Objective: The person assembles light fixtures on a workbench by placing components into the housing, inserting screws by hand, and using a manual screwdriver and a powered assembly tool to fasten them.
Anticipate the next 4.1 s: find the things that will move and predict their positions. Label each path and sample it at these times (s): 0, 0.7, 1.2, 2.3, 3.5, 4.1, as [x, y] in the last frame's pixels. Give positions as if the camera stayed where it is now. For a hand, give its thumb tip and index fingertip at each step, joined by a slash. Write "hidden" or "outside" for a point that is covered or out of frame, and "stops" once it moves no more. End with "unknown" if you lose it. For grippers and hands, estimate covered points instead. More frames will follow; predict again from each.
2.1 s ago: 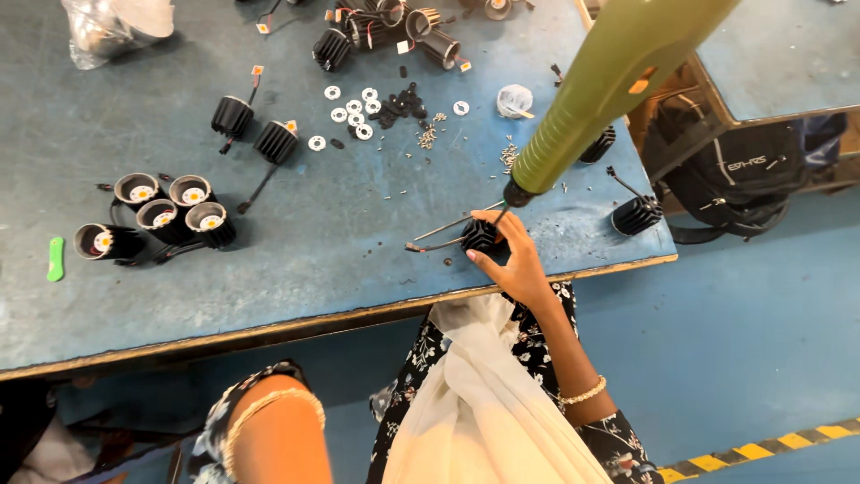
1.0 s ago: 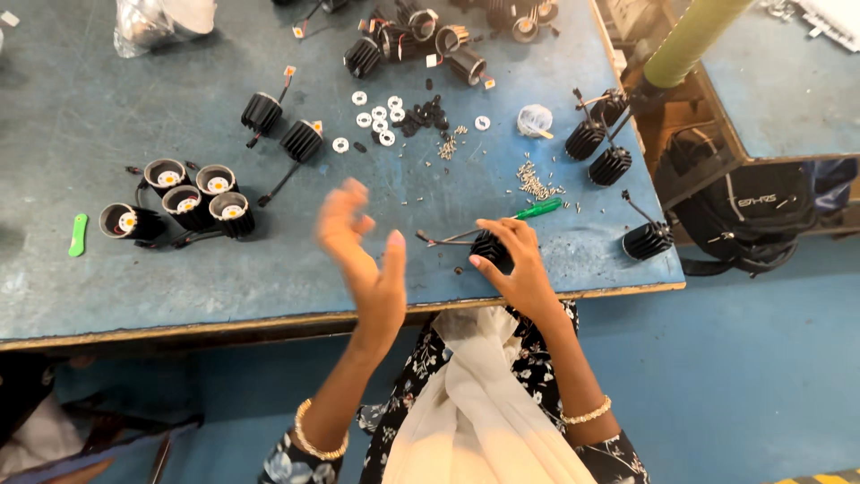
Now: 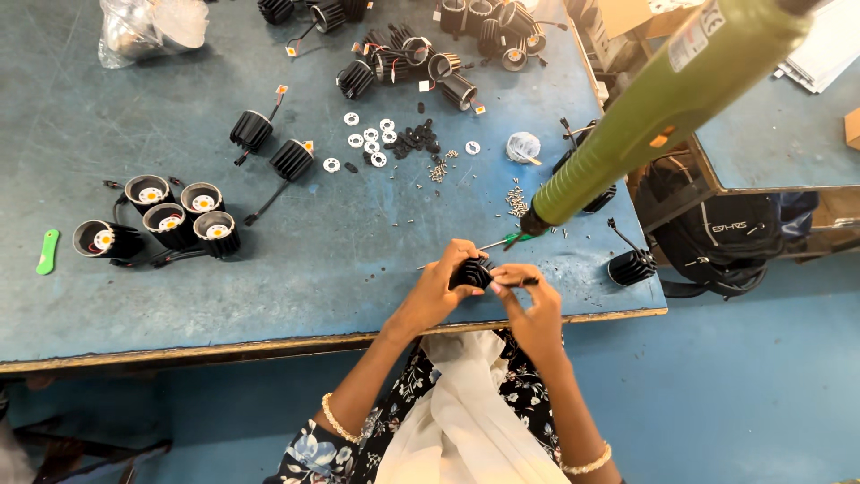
left hand: [479, 289]/[474, 254] [467, 291]/[483, 267] [470, 291]/[474, 269] [466, 295]/[473, 274] [470, 296]/[480, 290] [469, 297]/[476, 290]
right hand: [496, 285]/[501, 280] [490, 297]/[494, 286] [477, 297]/[477, 285] [433, 150]/[431, 144] [496, 267]/[496, 259] [487, 292]/[478, 276]

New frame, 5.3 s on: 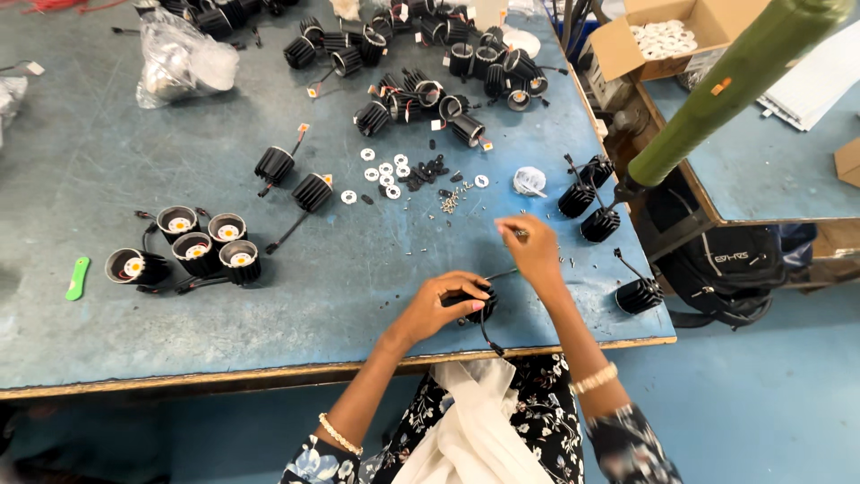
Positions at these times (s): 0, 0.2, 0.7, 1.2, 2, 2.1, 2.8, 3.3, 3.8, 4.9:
olive green electric screwdriver: [726, 87] [726, 87] [726, 87] [726, 87] [726, 87] [726, 87] [686, 117] [740, 82] [846, 47] [685, 145]
right hand: [502, 231]/[500, 223] [478, 204]/[484, 201] [487, 208]/[490, 200] [485, 201]/[488, 200] [573, 243]/[575, 243] [580, 235]/[583, 236] [524, 245]/[534, 245] [514, 237]/[526, 241] [544, 226]/[559, 228] [612, 229]/[615, 140]

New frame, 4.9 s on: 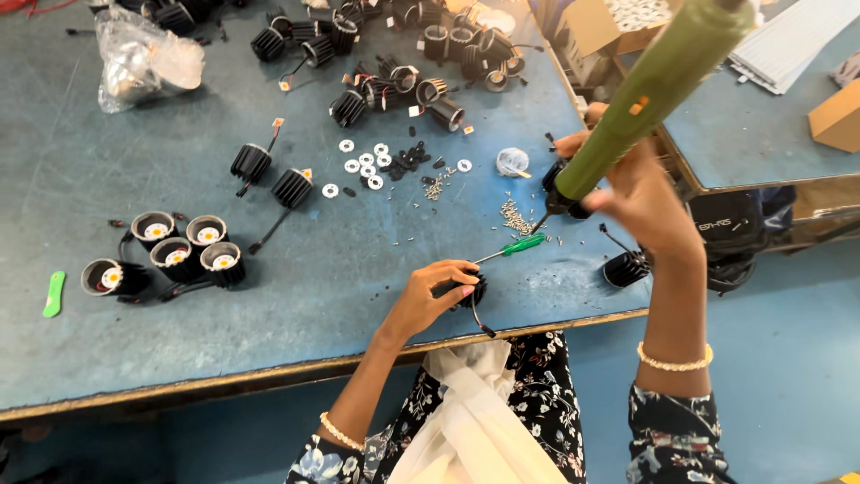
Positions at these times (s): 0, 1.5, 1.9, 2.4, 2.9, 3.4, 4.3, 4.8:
olive green electric screwdriver: [645, 101] [490, 155] [530, 166] [573, 187] [584, 191] stops
right hand: [592, 205]/[592, 114] [583, 212]/[518, 209] [579, 211]/[516, 206] [590, 198]/[522, 202] [584, 200]/[518, 203] stops

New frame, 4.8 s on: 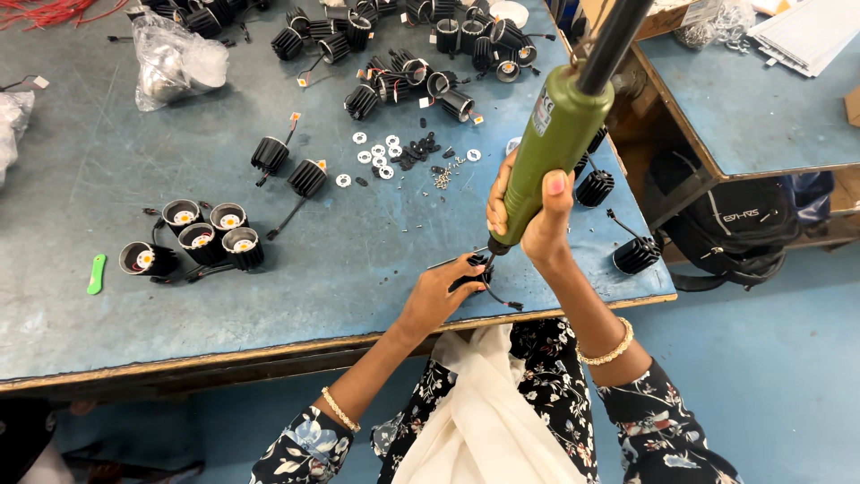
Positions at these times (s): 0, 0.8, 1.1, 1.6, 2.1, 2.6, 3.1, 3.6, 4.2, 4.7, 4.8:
olive green electric screwdriver: [551, 155] [567, 146] [606, 133] [642, 132] [596, 59] stops
green-handled manual screwdriver: [480, 249] [480, 249] [480, 249] [480, 249] [480, 249] [497, 239] [598, 216] [556, 246] [548, 244] [530, 233] [526, 233]
left hand: [480, 285]/[474, 256] [480, 284]/[476, 268] [481, 283]/[477, 263] [477, 287]/[467, 244] [477, 298]/[476, 267] [471, 288]/[474, 277] stops
right hand: [563, 180]/[510, 184] [583, 173]/[519, 178] [638, 166]/[545, 174] [681, 156]/[578, 178] [613, 164]/[602, 148] [531, 238]/[526, 225] [665, 234]/[671, 228] [616, 244]/[626, 236] [607, 240]/[614, 229] [573, 229]/[591, 215] [565, 225]/[581, 216]

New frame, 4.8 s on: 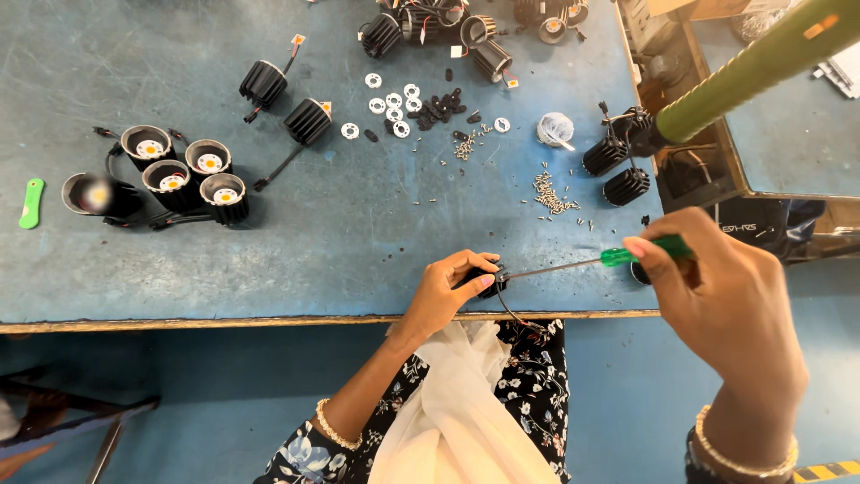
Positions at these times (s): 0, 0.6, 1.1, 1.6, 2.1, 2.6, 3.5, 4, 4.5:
black finned light housing with wire: [488, 280] [487, 280] [486, 281] [486, 282] [484, 284] [483, 286] [490, 288] [510, 300] [510, 300]
green-handled manual screwdriver: [598, 261] [585, 252] [565, 260] [566, 265] [563, 262] [566, 259] [546, 258] [542, 231] [540, 232]
left hand: [489, 280]/[492, 275] [488, 279]/[491, 275] [488, 280]/[491, 274] [488, 280]/[491, 274] [487, 279]/[492, 273] [488, 279]/[492, 273] [507, 301]/[487, 247] [446, 171]/[443, 160] [449, 156]/[444, 156]
right hand: [632, 250]/[651, 241] [612, 256]/[616, 214] [616, 260]/[584, 235] [604, 265]/[593, 251] [616, 261]/[587, 260] [622, 257]/[580, 245] [569, 292]/[565, 279] [555, 270]/[550, 256] [656, 203]/[659, 199]

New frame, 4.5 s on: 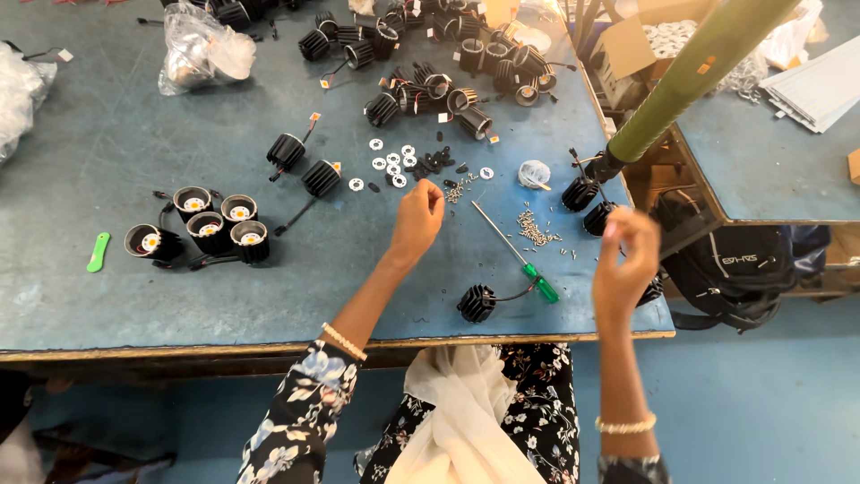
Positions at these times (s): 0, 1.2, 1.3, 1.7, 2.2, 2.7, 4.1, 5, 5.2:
olive green electric screwdriver: [692, 74] [701, 152] [701, 157] [699, 156] [666, 107] stops
left hand: [441, 200]/[437, 200] [524, 307]/[516, 299] [526, 306]/[515, 296] [523, 299]/[519, 286] [499, 329]/[488, 267] [493, 333]/[486, 300] [495, 329]/[487, 298] [492, 332]/[488, 306] [488, 323]/[486, 299]
right hand: [610, 223]/[612, 219] [777, 203]/[617, 220] [764, 208]/[610, 222] [767, 206]/[610, 214] [723, 150]/[609, 144] [509, 304]/[500, 288] [503, 323]/[502, 299] [503, 304]/[503, 283] [657, 196]/[700, 178]

